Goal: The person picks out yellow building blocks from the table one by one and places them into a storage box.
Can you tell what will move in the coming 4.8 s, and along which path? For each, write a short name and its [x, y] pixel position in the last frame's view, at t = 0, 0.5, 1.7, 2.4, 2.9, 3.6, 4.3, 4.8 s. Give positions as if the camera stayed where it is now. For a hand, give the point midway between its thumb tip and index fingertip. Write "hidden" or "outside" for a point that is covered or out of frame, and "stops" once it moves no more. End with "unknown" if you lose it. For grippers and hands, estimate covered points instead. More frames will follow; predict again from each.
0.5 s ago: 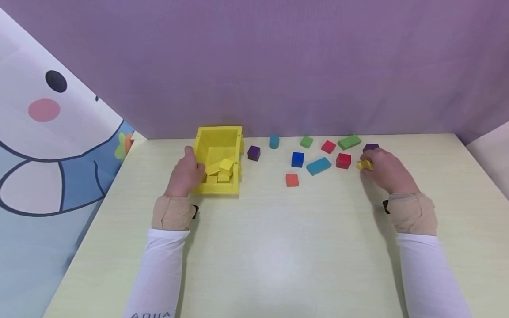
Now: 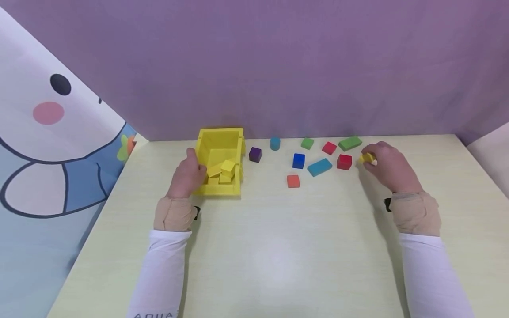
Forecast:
small yellow block: [367, 158] [348, 148] [287, 141] [246, 144] [222, 164] hidden hidden hidden
right hand: [363, 161] [345, 152] [281, 145] [240, 148] [217, 169] [209, 181] [209, 183] [218, 181]

